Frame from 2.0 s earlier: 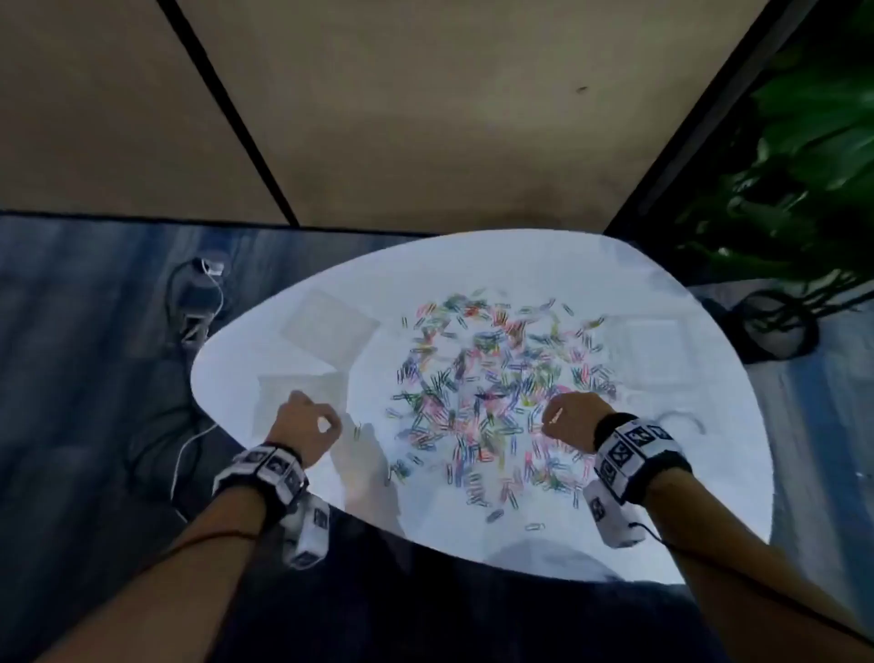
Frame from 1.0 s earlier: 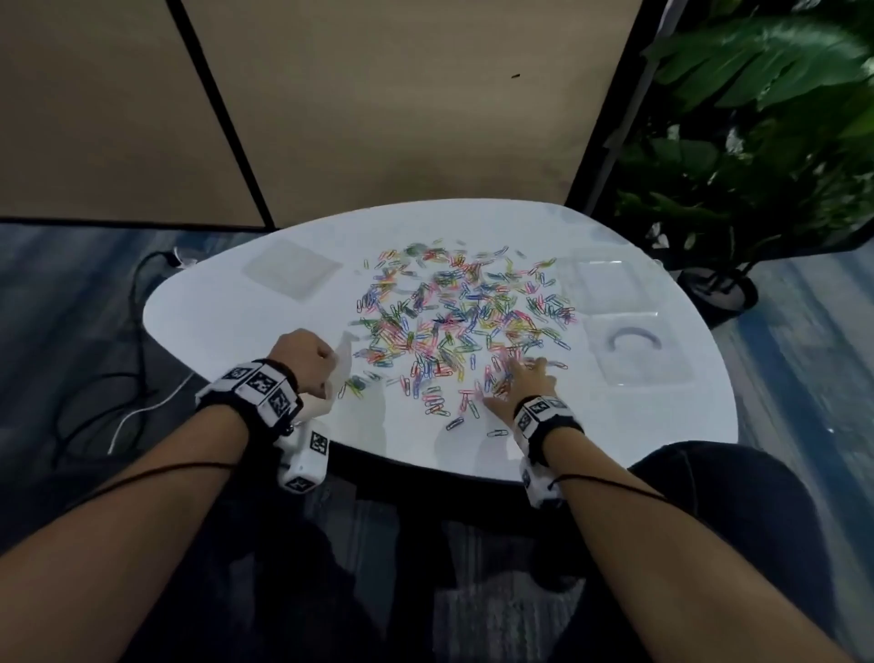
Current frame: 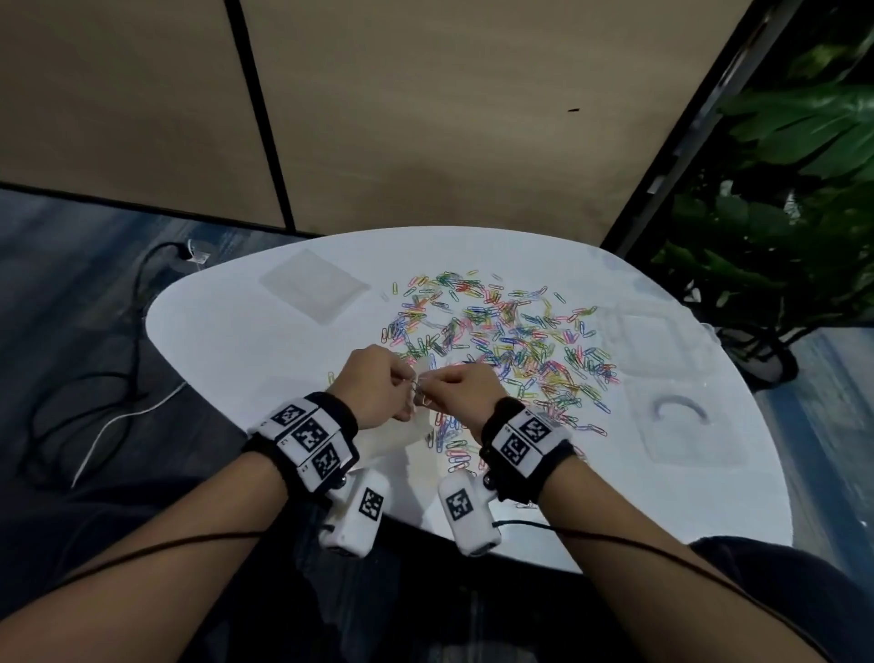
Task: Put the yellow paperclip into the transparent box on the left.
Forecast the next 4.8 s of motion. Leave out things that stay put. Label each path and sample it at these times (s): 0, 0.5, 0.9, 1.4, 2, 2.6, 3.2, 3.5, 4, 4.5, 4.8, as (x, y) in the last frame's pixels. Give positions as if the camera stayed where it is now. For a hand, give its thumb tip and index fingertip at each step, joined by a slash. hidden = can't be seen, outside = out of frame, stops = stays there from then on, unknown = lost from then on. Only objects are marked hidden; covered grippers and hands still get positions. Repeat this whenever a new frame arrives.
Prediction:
small clear plastic bag: (407, 410) (330, 358) (250, 324) (293, 362) (315, 386) (326, 404) (280, 366) (284, 369) (301, 383) (317, 394) (317, 398)
left hand: (400, 383)/(411, 382) (300, 322)/(322, 320) (234, 300)/(254, 294) (266, 349)/(290, 352) (297, 365)/(314, 367) (324, 361)/(343, 376) (259, 344)/(284, 354) (259, 347)/(286, 356) (283, 357)/(307, 361) (303, 370)/(326, 376) (313, 368)/(328, 386)
right hand: (418, 391)/(417, 393) (367, 316)/(343, 314) (323, 403)/(322, 373) (402, 434)/(372, 405) (416, 377)/(415, 365) (338, 383)/(332, 370) (388, 366)/(368, 360) (376, 439)/(370, 397) (437, 467)/(419, 448) (427, 376)/(426, 379) (338, 374)/(335, 372)

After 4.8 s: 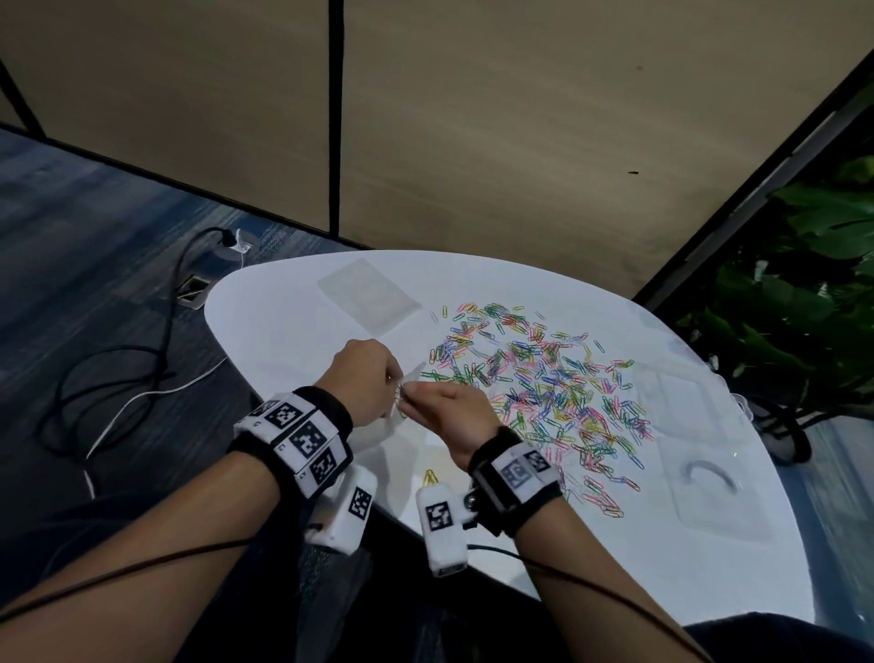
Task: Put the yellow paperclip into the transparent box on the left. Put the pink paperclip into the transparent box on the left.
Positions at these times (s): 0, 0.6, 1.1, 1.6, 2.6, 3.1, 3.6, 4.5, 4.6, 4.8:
small clear plastic bag: (392, 413) (389, 397) (398, 408) (410, 419) (435, 419) (427, 418) (428, 426) (428, 439) (426, 444) (432, 439)
left hand: (387, 381)/(401, 402) (367, 375)/(387, 391) (381, 384)/(400, 397) (404, 392)/(416, 399) (420, 385)/(435, 390) (415, 397)/(424, 404) (420, 398)/(429, 403) (430, 400)/(440, 413) (431, 402)/(441, 418) (423, 400)/(439, 408)
right hand: (409, 392)/(406, 389) (425, 496)/(412, 463) (521, 493)/(485, 453) (506, 422)/(508, 422) (513, 429)/(504, 415) (507, 499)/(530, 461) (521, 460)/(519, 464) (441, 417)/(440, 408) (448, 414)/(440, 412) (446, 413)/(440, 420)

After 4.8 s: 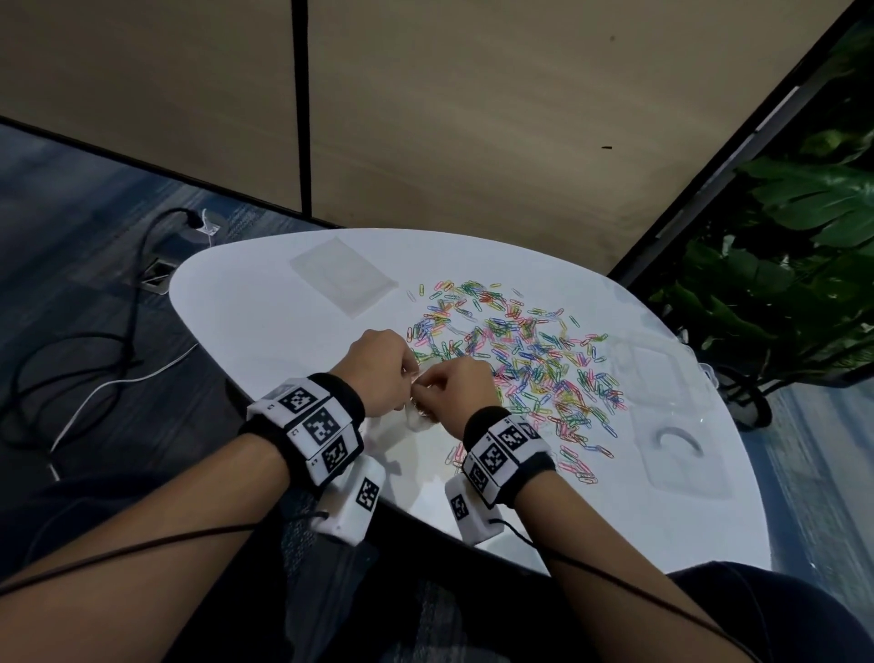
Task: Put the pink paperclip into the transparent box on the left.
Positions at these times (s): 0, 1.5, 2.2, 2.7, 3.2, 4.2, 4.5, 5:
small clear plastic bag: (408, 414) (404, 403) (408, 394) (380, 390) (340, 354) (372, 372) (366, 391) (354, 373)
left hand: (399, 375)/(415, 383) (390, 371)/(405, 380) (396, 368)/(411, 374) (365, 354)/(385, 360) (321, 326)/(339, 327) (349, 350)/(369, 365) (359, 345)/(378, 356) (334, 343)/(355, 354)
right hand: (422, 388)/(416, 395) (481, 410)/(476, 413) (433, 376)/(427, 374) (418, 372)/(399, 367) (413, 395)/(392, 371) (407, 344)/(403, 336) (371, 362)/(369, 349) (366, 344)/(357, 344)

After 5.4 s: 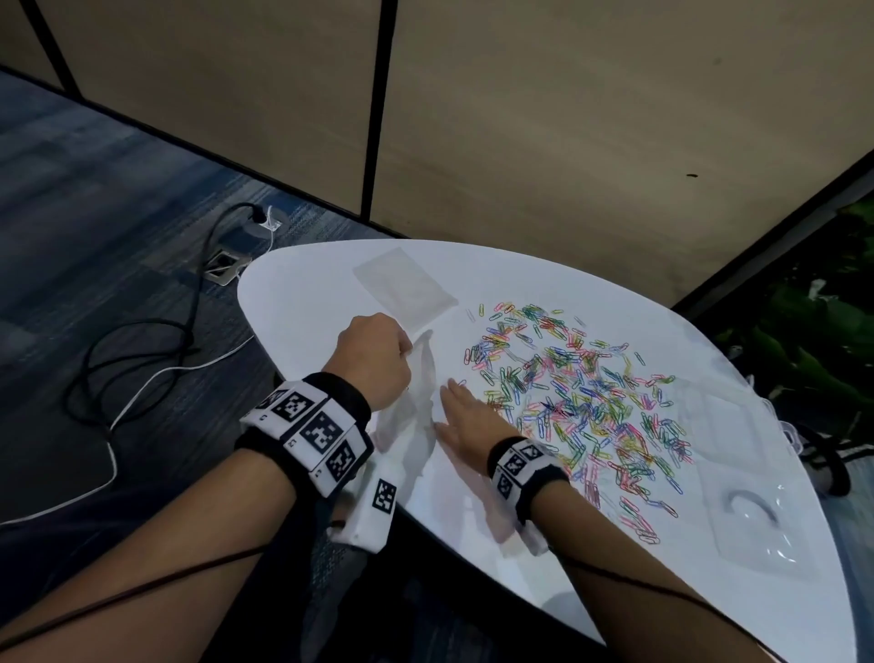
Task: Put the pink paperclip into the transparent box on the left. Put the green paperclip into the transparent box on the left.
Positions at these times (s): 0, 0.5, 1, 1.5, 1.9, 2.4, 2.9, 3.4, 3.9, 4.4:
small clear plastic bag: (410, 383) (414, 394) (429, 393) (429, 407) (425, 393) (430, 397) (438, 406) (441, 422) (446, 423) (442, 413)
left hand: (386, 359)/(402, 370) (399, 366)/(418, 367) (401, 375)/(424, 387) (417, 371)/(435, 381) (401, 366)/(420, 369) (415, 369)/(431, 364) (421, 376)/(439, 375) (438, 385)/(452, 401) (441, 382)/(456, 387) (434, 374)/(450, 384)
right hand: (437, 420)/(447, 383) (504, 429)/(486, 400) (516, 410)/(517, 405) (442, 390)/(437, 374) (506, 385)/(484, 373) (528, 462)/(512, 445) (530, 395)/(533, 387) (451, 406)/(441, 386) (463, 402)/(450, 398) (475, 398)/(450, 395)

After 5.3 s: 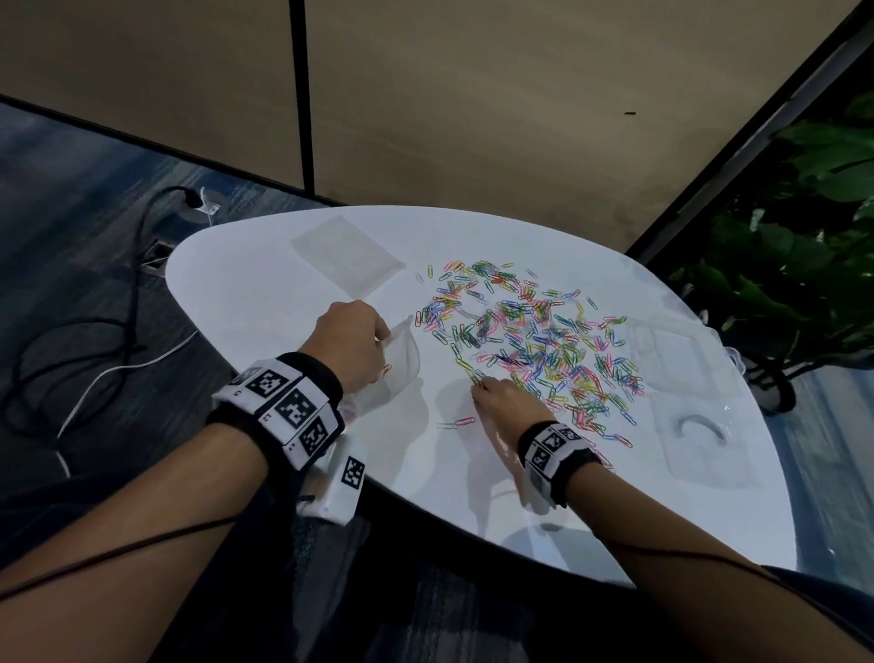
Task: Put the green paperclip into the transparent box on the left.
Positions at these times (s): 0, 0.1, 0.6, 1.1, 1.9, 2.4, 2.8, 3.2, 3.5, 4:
small clear plastic bag: (391, 366) (392, 367) (397, 371) (388, 387) (389, 370) (405, 381) (446, 395) (468, 396) (480, 381) (464, 376)
left hand: (371, 340)/(391, 344) (372, 338)/(392, 342) (374, 347)/(397, 349) (375, 348)/(393, 357) (365, 353)/(388, 353) (387, 362)/(405, 360) (440, 378)/(454, 371) (471, 356)/(480, 363) (463, 338)/(475, 342) (448, 353)/(466, 357)
right hand: (495, 408)/(479, 391) (495, 398)/(489, 400) (460, 347)/(454, 346) (410, 364)/(385, 360) (501, 419)/(485, 376) (522, 388)/(519, 388) (469, 369)/(468, 360) (483, 372)/(468, 373) (487, 365)/(470, 360) (533, 440)/(508, 415)

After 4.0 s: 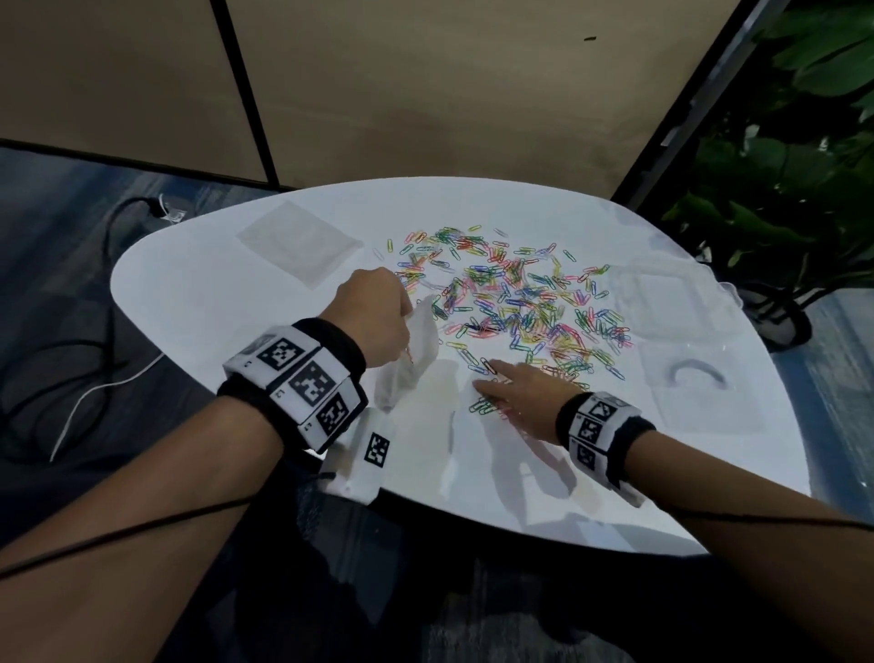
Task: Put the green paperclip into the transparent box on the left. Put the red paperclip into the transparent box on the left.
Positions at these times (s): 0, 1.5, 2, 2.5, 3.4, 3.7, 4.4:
small clear plastic bag: (410, 351) (451, 382) (456, 371) (442, 365) (438, 362) (445, 368) (430, 376)
left hand: (388, 329)/(410, 331) (445, 326)/(468, 341) (445, 329)/(458, 324) (417, 328)/(435, 322) (411, 325)/(429, 336) (427, 328)/(443, 334) (424, 336)/(441, 340)
right hand: (509, 409)/(481, 386) (478, 350)/(454, 357) (503, 346)/(476, 349) (572, 442)/(584, 398) (545, 336)/(546, 336) (470, 320)/(467, 318) (446, 339)/(433, 338)

